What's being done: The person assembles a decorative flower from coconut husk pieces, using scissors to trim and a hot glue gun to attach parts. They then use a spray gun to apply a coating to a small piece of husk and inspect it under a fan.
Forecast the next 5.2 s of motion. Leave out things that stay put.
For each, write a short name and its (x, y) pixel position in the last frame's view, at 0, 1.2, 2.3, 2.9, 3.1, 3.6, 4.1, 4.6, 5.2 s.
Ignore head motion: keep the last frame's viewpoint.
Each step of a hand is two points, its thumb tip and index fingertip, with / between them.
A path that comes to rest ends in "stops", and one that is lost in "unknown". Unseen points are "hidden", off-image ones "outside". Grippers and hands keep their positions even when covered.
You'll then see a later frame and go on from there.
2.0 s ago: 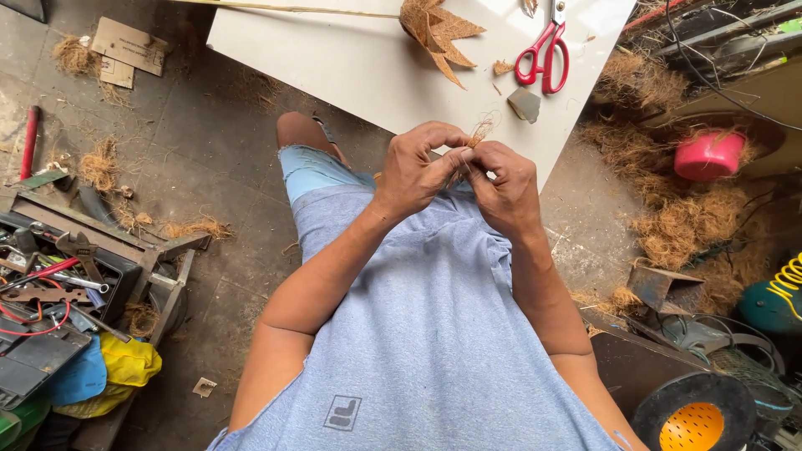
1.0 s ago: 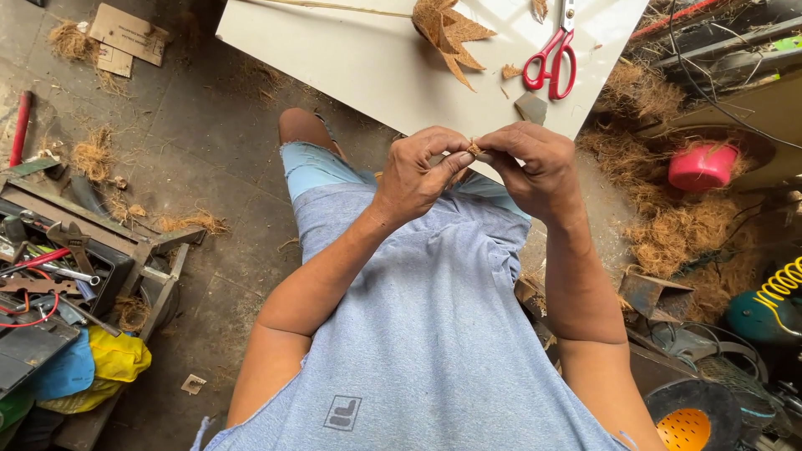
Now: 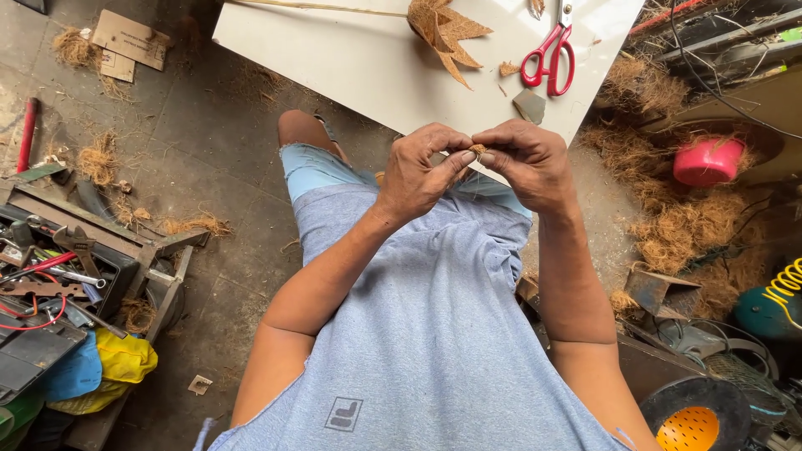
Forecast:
left hand: (473, 150)/(474, 147) (476, 147)/(480, 146) (477, 151)/(473, 126) (479, 146)/(486, 136) (482, 151)/(490, 138) (486, 152)/(493, 140) (478, 146)/(483, 141) (475, 152)/(482, 150) (477, 153)/(485, 152)
right hand: (476, 151)/(477, 135) (476, 139)/(485, 145) (486, 143)/(490, 141) (493, 138)/(489, 137) (498, 141)/(492, 141) (502, 144)/(501, 149) (483, 151)/(499, 122) (479, 151)/(489, 143) (483, 151)/(483, 140)

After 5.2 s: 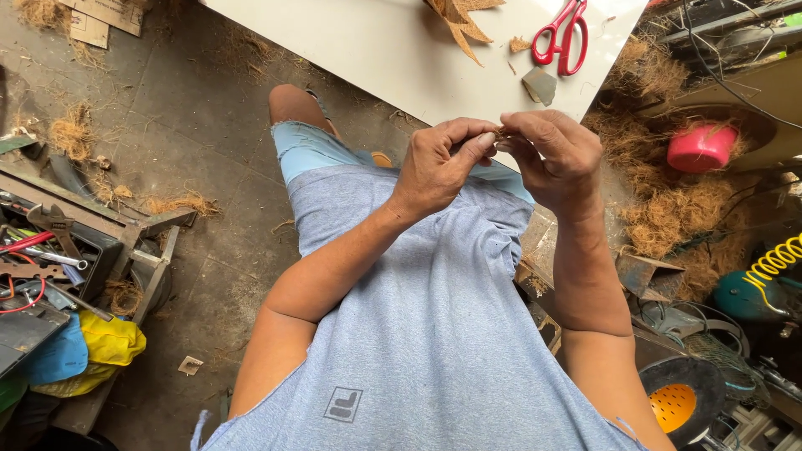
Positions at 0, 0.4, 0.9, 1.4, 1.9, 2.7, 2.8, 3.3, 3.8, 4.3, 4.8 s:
small twisted coconut husk piece: (499, 133) (501, 139) (499, 137) (500, 136) (506, 132) (502, 134) (504, 136) (513, 142) (512, 140) (501, 148) (512, 145)
left hand: (490, 135)/(498, 134) (494, 141)/(500, 134) (492, 136)/(498, 137) (492, 135)/(502, 131) (496, 133)/(502, 131) (497, 137)/(505, 135) (498, 138)/(506, 138) (507, 149)/(518, 140) (496, 141)/(505, 145) (495, 140)/(507, 150) (497, 144)/(502, 156)
right hand: (497, 133)/(499, 122) (500, 132)/(502, 129) (499, 139)/(497, 134) (499, 134)/(506, 130) (515, 135)/(511, 128) (501, 131)/(500, 132) (503, 132)/(503, 130) (517, 143)/(524, 159) (526, 158)/(518, 140) (499, 138)/(502, 137) (505, 154)/(511, 122)

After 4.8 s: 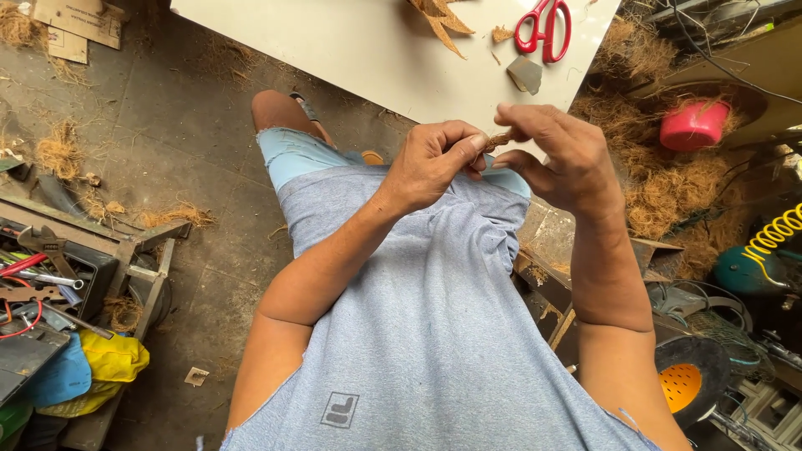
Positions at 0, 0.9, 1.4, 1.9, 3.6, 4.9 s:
small twisted coconut husk piece: (499, 139) (513, 167) (516, 151) (581, 123) outside outside
left hand: (484, 139)/(490, 151) (506, 164)/(509, 170) (510, 162)/(512, 151) (574, 127)/(574, 124) outside outside
right hand: (492, 149)/(496, 117) (508, 162)/(510, 160) (531, 168)/(541, 141) (584, 120)/(584, 115) unknown

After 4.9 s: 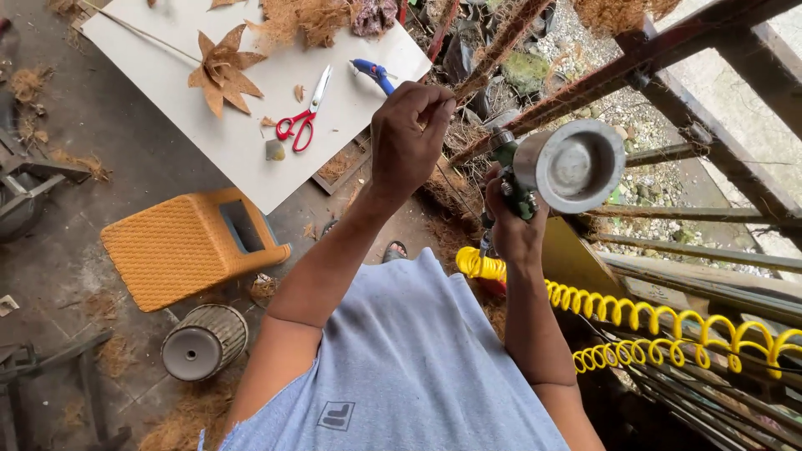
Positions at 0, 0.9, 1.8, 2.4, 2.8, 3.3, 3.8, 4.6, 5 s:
small twisted coconut husk piece: (456, 95) (489, 97) (509, 101) (509, 104) (499, 99) (500, 94) (503, 104) (494, 112) (495, 117)
green spray gun with metal cup: (541, 169) (562, 172) (567, 173) (560, 168) (573, 166) (558, 163) (565, 164) (558, 165) (539, 167)
left hand: (448, 100)/(451, 96) (474, 110)/(480, 95) (488, 111)/(503, 102) (491, 114)/(504, 103) (484, 106)/(487, 101) (477, 104)/(480, 94) (478, 112)/(484, 106) (475, 118)/(484, 115) (478, 122)/(488, 113)
right hand: (488, 180)/(482, 180) (506, 189)/(501, 188) (512, 190)/(511, 198) (510, 189)/(512, 195) (522, 186)/(519, 183) (508, 188)/(512, 186) (513, 188)/(516, 190) (509, 190)/(513, 198) (496, 195)/(502, 197)

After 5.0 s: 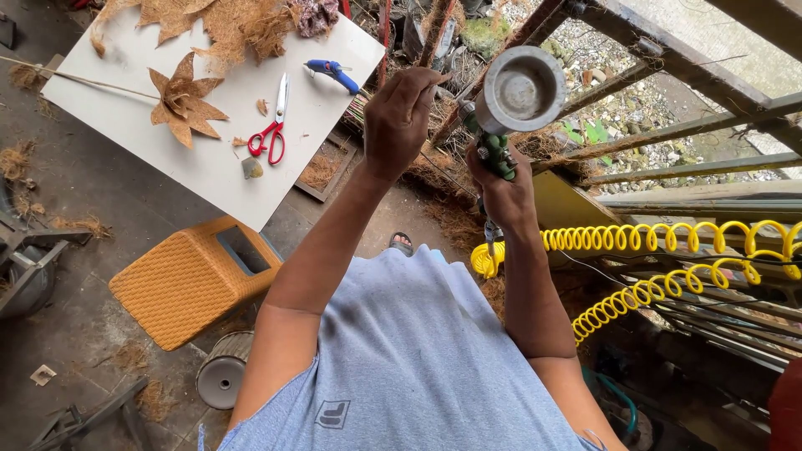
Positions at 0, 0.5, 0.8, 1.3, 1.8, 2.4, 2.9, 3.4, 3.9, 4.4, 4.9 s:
small twisted coconut husk piece: (445, 78) (443, 84) (448, 88) (432, 97) (474, 130) (451, 79) (455, 76) (454, 79) (480, 118) (453, 137) (416, 145)
green spray gun with metal cup: (501, 118) (512, 108) (503, 117) (659, 82) (527, 110) (511, 123) (509, 123) (564, 102) outside outside outside
left hand: (430, 86)/(436, 75) (430, 99)/(438, 85) (435, 98)/(439, 80) (427, 108)/(426, 100) (455, 139)/(450, 137) (447, 109)/(445, 99) (457, 102)/(449, 92) (454, 104)/(445, 93) (471, 138)/(471, 126) (444, 156)/(445, 141) (407, 168)/(408, 155)
right hand: (466, 156)/(472, 157) (474, 151)/(479, 162) (470, 157)/(473, 162) (587, 112)/(590, 97) (480, 137)/(486, 139) (474, 156)/(471, 152) (471, 152)/(473, 159) (514, 142)/(525, 133) outside unknown

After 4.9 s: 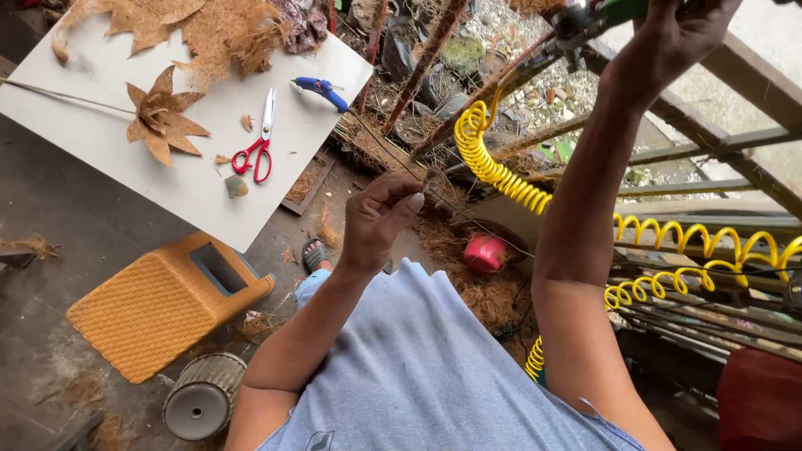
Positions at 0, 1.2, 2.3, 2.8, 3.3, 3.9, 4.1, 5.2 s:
small twisted coconut husk piece: (431, 179) (247, 204) (347, 193) (320, 203) (234, 196) (210, 168) (208, 162) (239, 167)
left hand: (422, 200)/(422, 188) (244, 220)/(240, 217) (337, 200)/(337, 193) (318, 212)/(314, 209) (239, 213)/(235, 210) (212, 179)/(210, 178) (210, 176)/(206, 176) (237, 177)/(235, 175)
right hand: outside (346, 229)/(348, 223) (413, 247)/(420, 255) (392, 241)/(391, 237) (376, 182)/(378, 181) (328, 219)/(332, 216) (316, 203)/(321, 198) (263, 185)/(264, 180)

